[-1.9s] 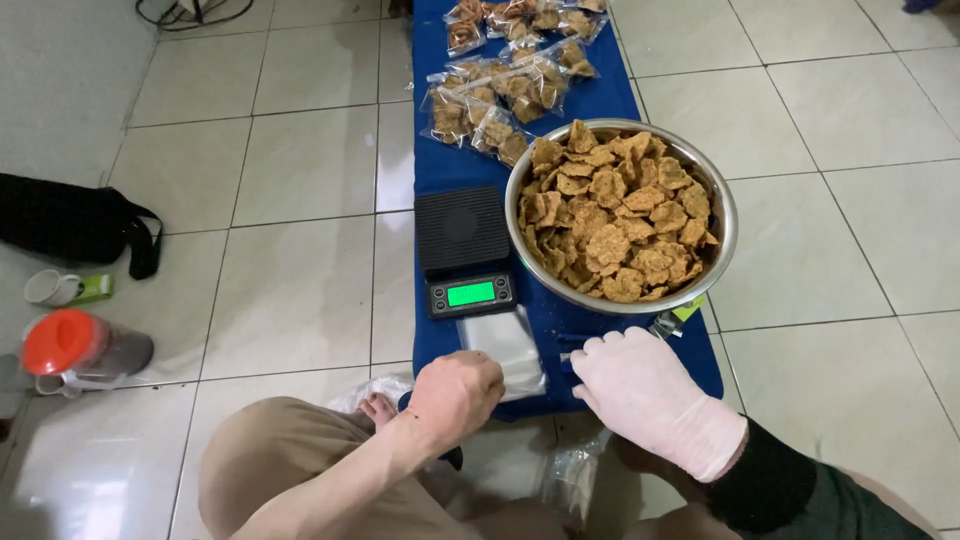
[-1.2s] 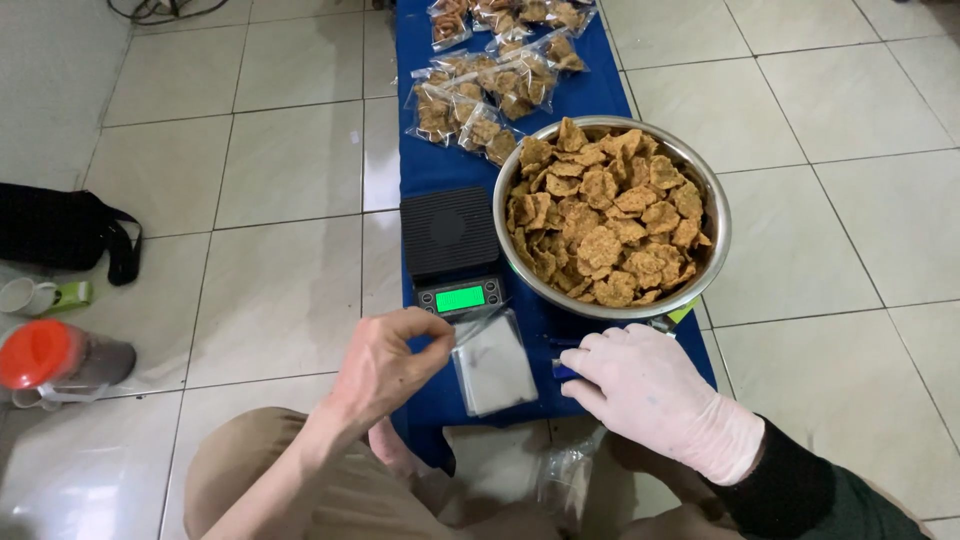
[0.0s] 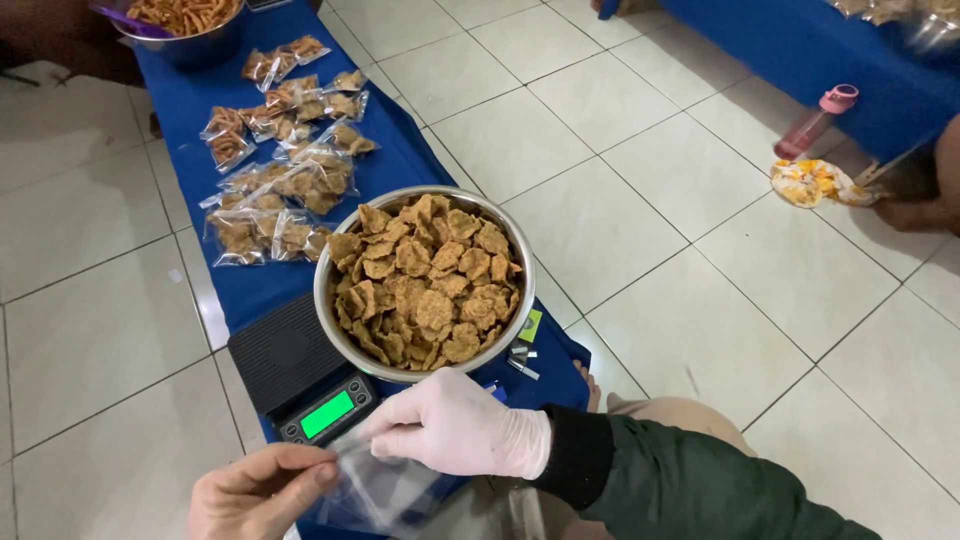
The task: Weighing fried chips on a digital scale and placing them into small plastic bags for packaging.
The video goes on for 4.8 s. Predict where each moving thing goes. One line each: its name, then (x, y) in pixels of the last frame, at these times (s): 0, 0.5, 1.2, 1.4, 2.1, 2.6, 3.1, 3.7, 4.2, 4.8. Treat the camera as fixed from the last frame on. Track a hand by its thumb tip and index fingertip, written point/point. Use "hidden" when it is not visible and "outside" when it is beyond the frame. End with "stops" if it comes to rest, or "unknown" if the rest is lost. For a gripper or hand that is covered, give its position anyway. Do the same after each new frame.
small clear plastic bag: (378, 477) (165, 452) (195, 433) (206, 428) (354, 477) (359, 437) (319, 399) (308, 404) (309, 416) (299, 427)
small clear plastic bag: (390, 483) (369, 520) (381, 473) stops
left hand: (326, 478)/(328, 464) (59, 471)/(92, 481) (109, 464)/(127, 471) (118, 461)/(136, 467) (250, 475)/(259, 468) (292, 458)/(289, 452) (317, 437)/(313, 431) (335, 454)/(329, 460) (341, 474)/(336, 476) (305, 434)/(303, 448)
right hand: (385, 446)/(365, 439) (376, 514)/(362, 516) (398, 498)/(394, 487) (403, 527)/(389, 486) (396, 457)/(375, 457) (408, 367)/(387, 320) (335, 452)/(329, 423) (349, 453)/(326, 437) (358, 434)/(360, 440) (427, 296)/(416, 275)

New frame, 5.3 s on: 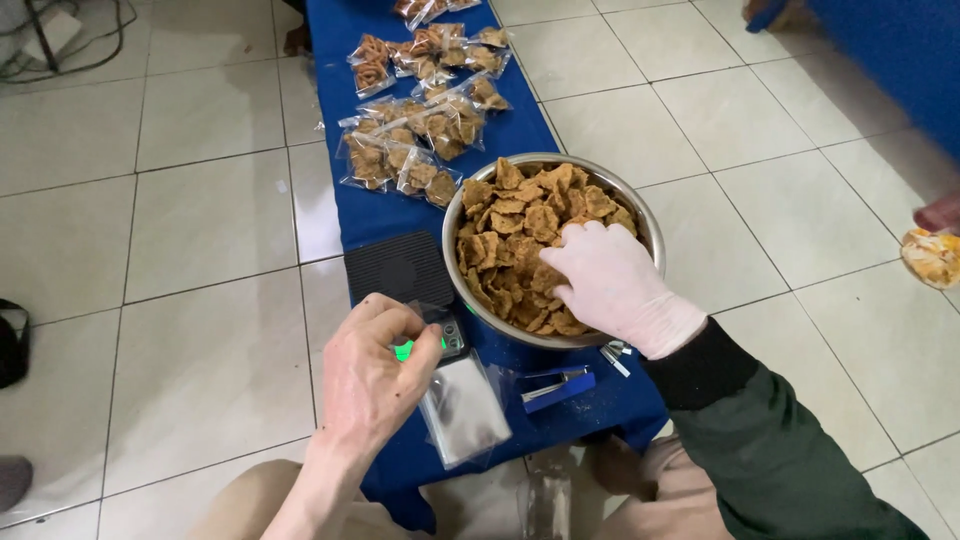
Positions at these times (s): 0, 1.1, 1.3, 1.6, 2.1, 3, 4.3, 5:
small clear plastic bag: (425, 333) (430, 311) (430, 310) (445, 320) (454, 326) (461, 328) (453, 333) (448, 306)
golden fried chip: hidden (483, 196) (504, 188) (506, 258) (495, 297) (470, 313) (447, 329) (436, 309)
left hand: (431, 334)/(423, 348) (436, 320)/(429, 336) (436, 318)/(428, 332) (454, 322)/(445, 335) (477, 339)/(460, 346) (496, 341)/(471, 304) (486, 356)/(482, 317) (469, 330)/(461, 287)
right hand: (560, 285)/(555, 258) (486, 197)/(480, 187) (505, 188)/(505, 167) (516, 255)/(513, 231) (491, 295)/(499, 269) (483, 311)/(468, 292) (536, 273)/(523, 259) (519, 186)/(521, 167)

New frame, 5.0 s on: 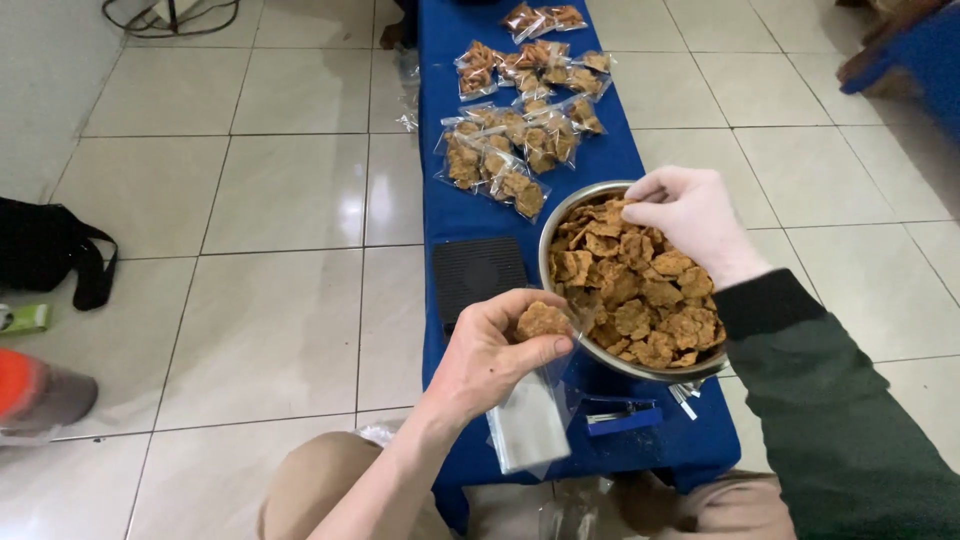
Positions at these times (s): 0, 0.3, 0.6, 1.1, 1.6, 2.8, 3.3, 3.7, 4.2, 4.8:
small clear plastic bag: (555, 322) (580, 347) (586, 357) (593, 372) (590, 371) (596, 383) (550, 322) (519, 297) (518, 292) (539, 302)
golden fried chip: (542, 322) (570, 351) (573, 359) (585, 374) (579, 371) (585, 384) (541, 339) (524, 320) (511, 310) (530, 318)
golden fried chip: (629, 213) (638, 295) (623, 340) (617, 349) (609, 346) (600, 370) (556, 317) (519, 295) (522, 288) (543, 295)
left hand: (575, 350)/(569, 305) (586, 378)/(592, 330) (586, 386)/(593, 333) (609, 415)/(611, 363) (610, 411)/(610, 350) (615, 413)/(609, 354) (569, 345)/(561, 302) (534, 310)/(528, 286) (545, 319)/(530, 276) (563, 326)/(553, 295)
right hand: (625, 215)/(630, 196) (669, 309)/(667, 290) (654, 351)/(648, 335) (632, 351)/(640, 335) (625, 358)/(636, 350) (618, 384)/(615, 368) (704, 302)/(693, 280) (658, 289)/(649, 274) (567, 270)/(575, 269) (640, 300)/(647, 287)

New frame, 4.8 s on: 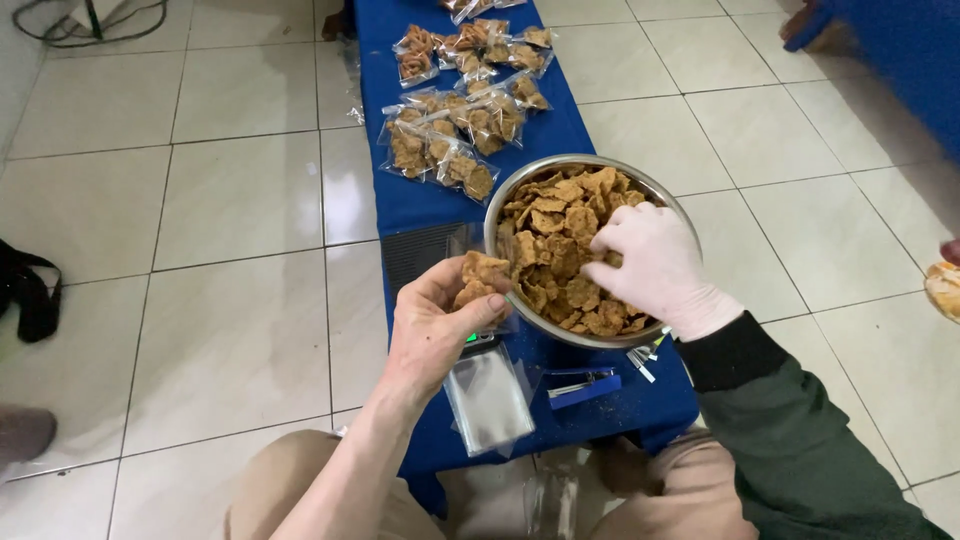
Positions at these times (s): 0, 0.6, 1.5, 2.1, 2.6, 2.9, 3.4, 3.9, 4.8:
small clear plastic bag: (483, 278) (525, 296) (545, 323) (551, 342) (553, 343) (559, 350) (565, 349) (565, 349) (567, 340)
golden fried chip: (475, 294) (510, 316) (526, 340) (539, 346) (537, 342) (539, 347) (546, 342) (543, 341) (561, 347)
golden fried chip: (486, 270) (525, 296) (538, 325) (545, 334) (551, 342) (554, 347) hidden hidden (569, 340)
golden fried chip: (598, 260) (582, 258) (559, 317) (561, 341) (564, 340) (569, 348) (569, 344) (569, 341) (578, 344)
left hand: (508, 298)/(497, 269) (529, 333)/(529, 279) (556, 367)/(549, 308) (570, 379)/(569, 335) (571, 366)/(570, 339) (571, 379)/(564, 345) (568, 364)/(567, 323) (571, 368)/(564, 326) (533, 333)/(531, 313)
right hand: (592, 267)/(597, 253) (623, 253)/(609, 245) (573, 306)/(576, 310) (554, 335)/(562, 333) (587, 324)/(578, 332) (602, 353)/(608, 352) (593, 350)/(583, 336) (600, 343)/(591, 328) (590, 323)/(578, 320)

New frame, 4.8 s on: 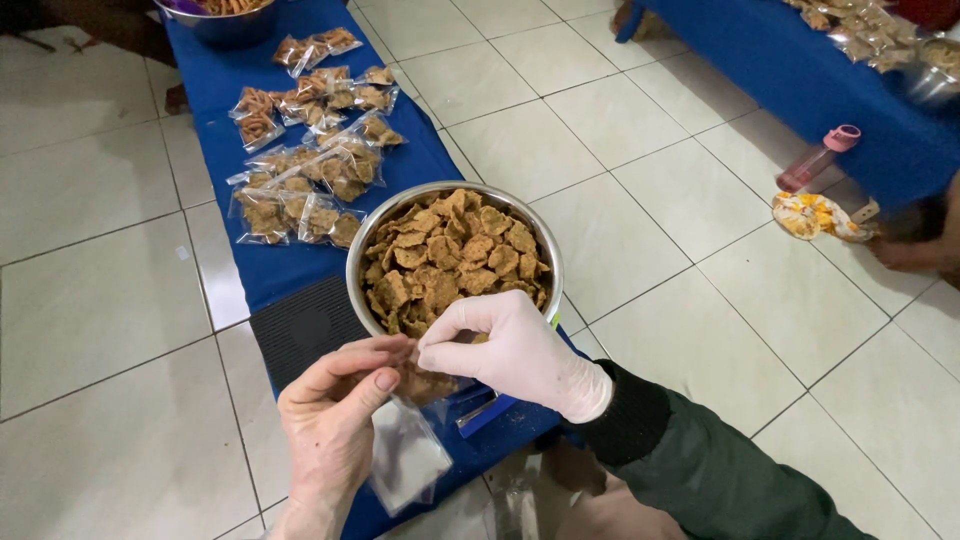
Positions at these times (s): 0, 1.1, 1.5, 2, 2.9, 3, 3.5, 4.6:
small clear plastic bag: (423, 378) (420, 399) (413, 401) (423, 400) (270, 316) (283, 316) (290, 324) (294, 322)
golden fried chip: (418, 387) (414, 412) (415, 419) (423, 421) (289, 316) (300, 317) (307, 322) (307, 321)
golden fried chip: (425, 378) (411, 395) (400, 398) (412, 400) (261, 321) (275, 321) (282, 330) (282, 327)
golden fried chip: (435, 380) (428, 385) (421, 380) (433, 379) (251, 306) (266, 306) (268, 318) (270, 315)
left hand: (392, 379)/(386, 360) (403, 375)/(404, 365) (369, 363)/(382, 351) (411, 362)/(403, 347) (229, 330)/(220, 334) (248, 331)/(239, 334) (251, 340)/(252, 341) (237, 322)/(243, 343)
right hand: (435, 358)/(427, 357) (422, 362)/(419, 359) (423, 355)/(414, 352) (421, 356)/(423, 336) (473, 321)/(459, 311) (469, 330)/(459, 319) (481, 336)/(470, 326) (476, 335)/(469, 323)

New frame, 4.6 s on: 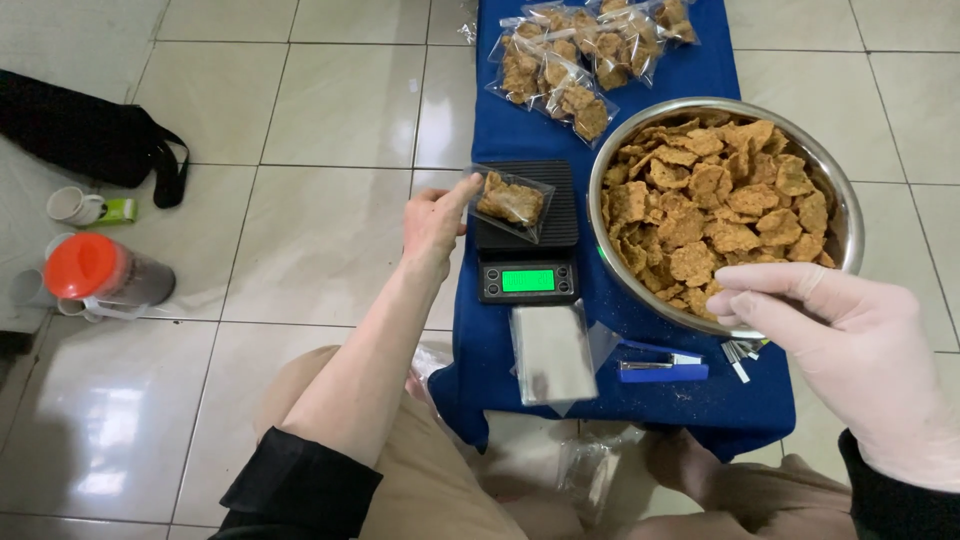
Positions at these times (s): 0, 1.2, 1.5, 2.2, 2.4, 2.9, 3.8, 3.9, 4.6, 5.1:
small clear plastic bag: (511, 202) (625, 333) (644, 321) (652, 342) (647, 334) (650, 333) (646, 339) (646, 340) (650, 333) (660, 336)
golden fried chip: (523, 207) (618, 344) (636, 339) (639, 363) (636, 350) (640, 351) (637, 362) (637, 363) (641, 354) (650, 358)
golden fried chip: (499, 202) (596, 287) (638, 324) (637, 331) (636, 333) (639, 330) (635, 336) (635, 336) (636, 326) (644, 329)
golden fried chip: (495, 186) (611, 275) (662, 314) (670, 336) (667, 326) (667, 321) (667, 326) (667, 325) (670, 321) (682, 325)
left hand: (473, 180)/(459, 202) (634, 301)/(632, 295) (655, 304)/(647, 265) (651, 321)/(632, 276) (651, 300)/(645, 283) (637, 290)/(653, 287) (656, 280)/(657, 269) (647, 268)/(657, 270) (652, 274)/(658, 266) (637, 284)/(646, 270)
right hand: (740, 305)/(731, 288) (655, 317)/(651, 288) (679, 294)/(679, 279) (689, 308)/(683, 293) (686, 309)/(686, 291) (685, 308)/(680, 293) (676, 304)/(686, 276) (675, 303)/(686, 275) (682, 302)/(689, 270) (686, 306)/(693, 277)

